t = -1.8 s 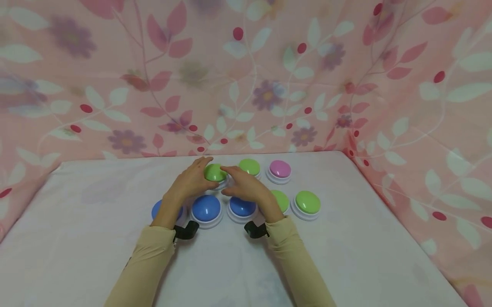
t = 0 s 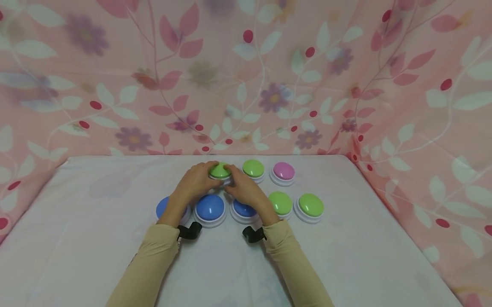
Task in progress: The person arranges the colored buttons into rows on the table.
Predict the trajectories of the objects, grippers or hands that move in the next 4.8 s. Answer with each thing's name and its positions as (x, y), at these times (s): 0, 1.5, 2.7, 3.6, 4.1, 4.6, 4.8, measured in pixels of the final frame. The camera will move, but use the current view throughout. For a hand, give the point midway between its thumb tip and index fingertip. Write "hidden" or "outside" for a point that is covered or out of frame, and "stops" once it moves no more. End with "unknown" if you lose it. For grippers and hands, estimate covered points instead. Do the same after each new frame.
green button with white base: (221, 173) (213, 174) (176, 229) (167, 246) stops
left hand: (218, 173) (207, 180) (167, 242) (161, 260) (160, 264) stops
right hand: (222, 178) (216, 177) (182, 233) (173, 249) (174, 254) stops

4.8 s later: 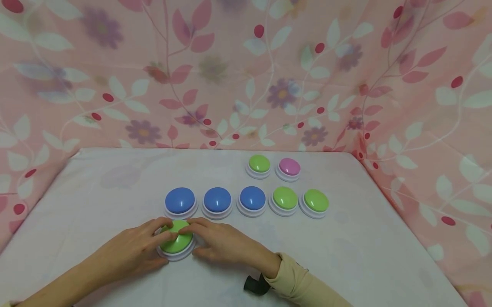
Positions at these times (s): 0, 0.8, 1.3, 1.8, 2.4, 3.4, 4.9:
left hand: (171, 253) (170, 251) (176, 238) (186, 222) (204, 209) (238, 180) (251, 159)
right hand: (183, 245) (184, 244) (190, 232) (204, 211) (228, 185) (255, 167) (260, 158)

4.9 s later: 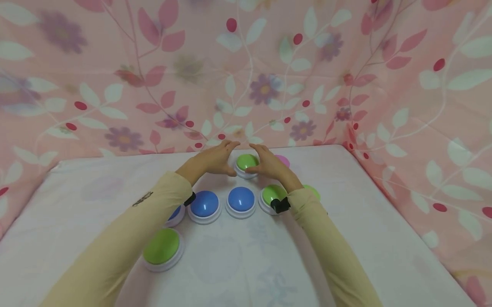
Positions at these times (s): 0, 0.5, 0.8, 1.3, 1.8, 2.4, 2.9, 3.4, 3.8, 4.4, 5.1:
green button with white base: (247, 165) (247, 165) (246, 164) (245, 164) (245, 163) (244, 160) (239, 153) (227, 160) (217, 167) (206, 184) (201, 206)
left hand: (236, 159) (236, 159) (239, 163) (242, 165) (242, 166) (241, 161) (234, 155) (221, 164) (211, 174) (200, 191) (194, 212)
right hand: (246, 157) (247, 158) (246, 160) (243, 163) (244, 164) (242, 161) (237, 153) (227, 158) (216, 166) (207, 183) (200, 205)

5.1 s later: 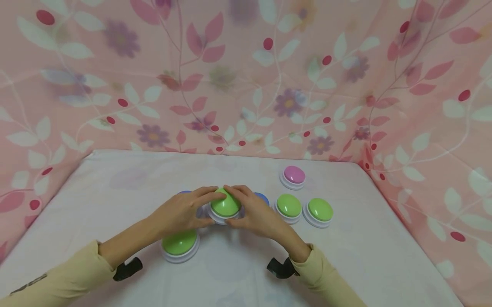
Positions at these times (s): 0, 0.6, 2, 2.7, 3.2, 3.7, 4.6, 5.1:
green button with white base: (225, 206) (225, 214) (225, 238) stops
left hand: (216, 211) (217, 221) (218, 247) stops
right hand: (223, 205) (223, 215) (221, 240) stops

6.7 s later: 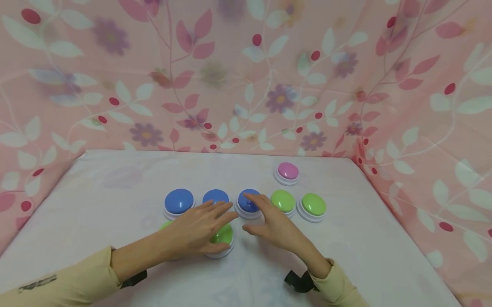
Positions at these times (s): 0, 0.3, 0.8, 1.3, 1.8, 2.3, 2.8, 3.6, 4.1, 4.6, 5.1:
left hand: (232, 231) (241, 227) (258, 207) (272, 195) (278, 180) (283, 173) (282, 176) (283, 177) (284, 177) (282, 175) (278, 174)
right hand: (242, 212) (259, 197) (278, 183) (290, 175) (292, 172) (295, 170) (293, 172) (288, 173) (288, 174) (288, 170) (284, 170)

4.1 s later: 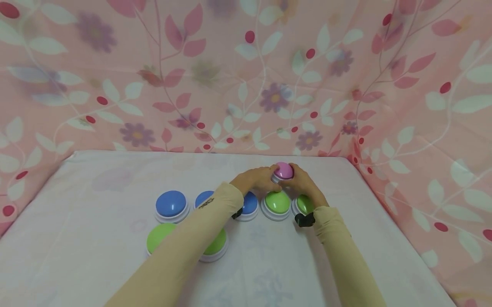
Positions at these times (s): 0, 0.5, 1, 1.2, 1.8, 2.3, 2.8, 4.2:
pink button with white base: (283, 173) (283, 171) (280, 169) (278, 170) (275, 179) (267, 197) (259, 219) (249, 239)
left hand: (279, 178) (277, 176) (272, 175) (272, 176) (268, 187) (260, 206) (252, 229) (244, 246)
right hand: (283, 174) (283, 170) (279, 170) (278, 171) (274, 180) (268, 198) (260, 220) (250, 241)

